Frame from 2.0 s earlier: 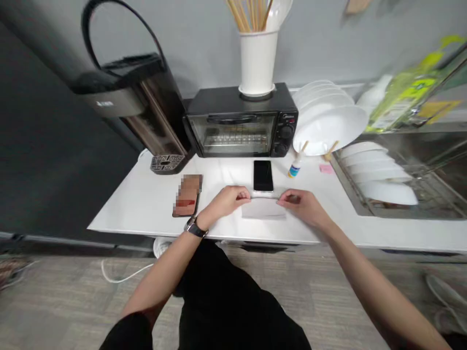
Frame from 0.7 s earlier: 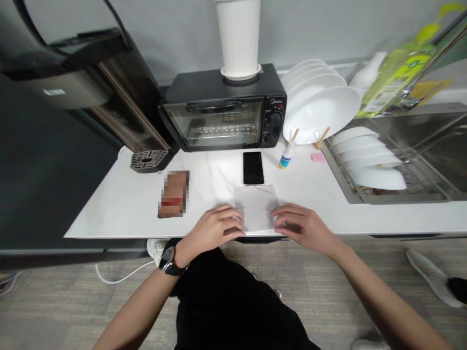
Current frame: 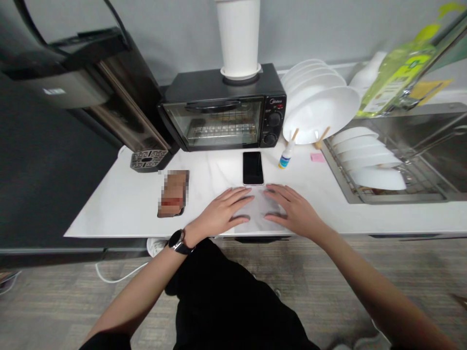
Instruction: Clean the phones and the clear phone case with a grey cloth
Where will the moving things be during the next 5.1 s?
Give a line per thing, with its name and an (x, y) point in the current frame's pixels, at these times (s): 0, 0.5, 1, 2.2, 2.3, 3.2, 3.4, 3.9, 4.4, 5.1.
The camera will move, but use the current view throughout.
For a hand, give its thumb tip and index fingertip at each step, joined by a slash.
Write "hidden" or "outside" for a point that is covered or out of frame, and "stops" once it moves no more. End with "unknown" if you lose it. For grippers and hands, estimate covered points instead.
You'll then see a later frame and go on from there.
small spray bottle with blue label: (285, 157) (285, 157) (285, 157) (284, 158) (284, 158) (283, 157) (283, 156) (284, 155) (284, 155) (285, 186)
small clear bottle cap: (289, 148) (289, 148) (289, 148) (289, 144) (289, 143) (275, 131) (269, 144) (271, 157) (270, 158) hidden
left hand: (249, 220)/(256, 200) (247, 226)/(256, 200) (244, 226)/(250, 197) (291, 149)/(288, 150) (291, 149)/(288, 149) (273, 136)/(280, 131) (267, 149)/(274, 144) (268, 160)/(275, 159) (271, 162)/(277, 154) (243, 215)/(245, 191)
right hand: (265, 215)/(260, 193) (265, 226)/(256, 197) (267, 226)/(260, 193) (280, 155)/(275, 150) (279, 155)/(275, 148) (276, 156)/(277, 155) (277, 156)/(276, 155) (277, 155)/(276, 155) (278, 155)/(276, 154) (279, 177)/(276, 166)

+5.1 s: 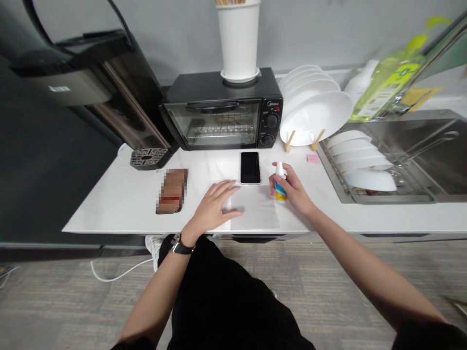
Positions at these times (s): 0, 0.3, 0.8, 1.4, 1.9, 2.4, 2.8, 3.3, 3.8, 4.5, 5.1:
small spray bottle with blue label: (280, 185) (283, 202) (271, 199) (267, 200) (269, 201) (272, 203) (273, 202) (274, 203) (281, 180) (289, 149) (287, 152)
left hand: (239, 213)/(243, 190) (242, 220)/(245, 193) stops
right hand: (275, 176)/(273, 166) (274, 188)/(264, 177) (259, 197)/(251, 185) (260, 199)/(249, 192) (264, 199)/(252, 192) (265, 200)/(249, 192) (267, 199)/(253, 192) (268, 200)/(255, 196) unknown

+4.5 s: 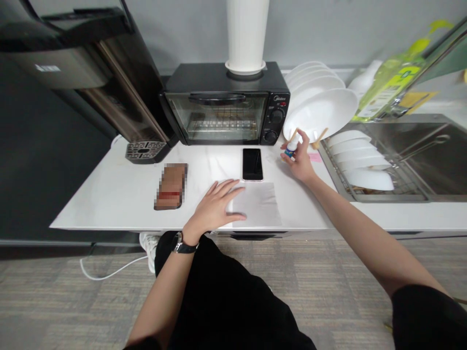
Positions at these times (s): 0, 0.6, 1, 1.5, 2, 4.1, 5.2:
black-screen smartphone: (252, 163) (252, 163) (252, 163) (254, 163) (251, 155) (263, 168) (255, 158)
clear phone case: hidden hidden hidden hidden hidden (265, 169) (257, 160)
left hand: (246, 219)/(245, 190) (244, 217)/(245, 189) (241, 204)/(241, 180) (263, 163)/(246, 154) (245, 165)/(251, 152) (258, 177)/(264, 157) (254, 175)/(254, 139)
right hand: (282, 152)/(297, 127) (270, 214)/(265, 190) (273, 210)/(267, 191) (268, 167)/(280, 181) (271, 166)/(262, 168) (273, 145)/(268, 164) (269, 162)/(262, 142)

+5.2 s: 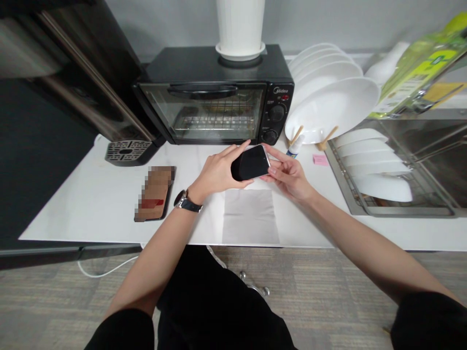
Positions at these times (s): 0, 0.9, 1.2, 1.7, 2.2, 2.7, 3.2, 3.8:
black-screen smartphone: (250, 163) (250, 168) (250, 169) (246, 161) (245, 160) (228, 146) (239, 161) (246, 164)
clear phone case: (253, 165) (253, 173) (254, 173) (252, 170) (255, 170) (275, 171) (265, 181) (258, 190)
left hand: (250, 182)/(251, 140) (249, 185)/(251, 145) (252, 194)/(255, 147) (253, 179)/(251, 146) (253, 176)/(249, 143) (237, 161)/(230, 130) (244, 175)/(239, 146) (248, 178)/(254, 154)
right hand: (266, 171)/(259, 144) (256, 183)/(248, 171) (265, 183)/(250, 175) (262, 168)/(253, 174) (258, 165)/(253, 171) (302, 148)/(293, 149) (282, 156)/(277, 156) (266, 165)/(264, 164)

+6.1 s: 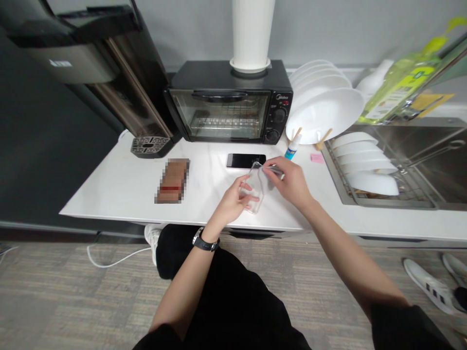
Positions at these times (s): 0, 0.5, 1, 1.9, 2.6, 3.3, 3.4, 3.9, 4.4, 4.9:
grey cloth: (273, 174) (261, 191) (274, 180) (248, 193) (272, 186) (247, 191) (244, 195) (246, 203) (266, 190) (267, 179)
left hand: (254, 197)/(251, 177) (255, 211)/(243, 176) (252, 213)/(238, 174) (250, 214)/(237, 177) (250, 212)/(237, 177) (249, 212)/(238, 176) (249, 212)/(238, 177) (248, 212)/(239, 177) stops
right hand: (264, 169)/(262, 171) (255, 191)/(250, 185) (271, 185)/(262, 182) (249, 197)/(238, 198) (279, 190)/(266, 192) (252, 194)/(242, 193) (248, 198)/(237, 197) (250, 212)/(243, 219) (274, 195)/(261, 197) (269, 182)/(260, 181)

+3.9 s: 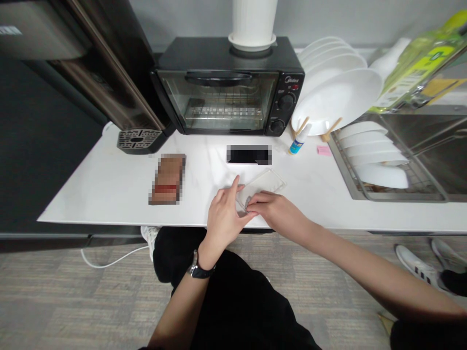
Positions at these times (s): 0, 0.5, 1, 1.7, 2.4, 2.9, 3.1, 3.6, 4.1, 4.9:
grey cloth: (251, 201) (272, 187) (272, 175) (243, 204) (258, 199) (276, 180) (271, 177) (254, 184) (245, 202) (277, 179)
right hand: (255, 210)/(247, 219) (279, 191)/(265, 194) (274, 177)/(263, 176) (246, 199)/(236, 197) (263, 205)/(257, 212) (283, 184)/(271, 186) (278, 180)/(268, 179) (257, 190)/(251, 190) (252, 211)/(244, 215) (285, 184)/(271, 182)

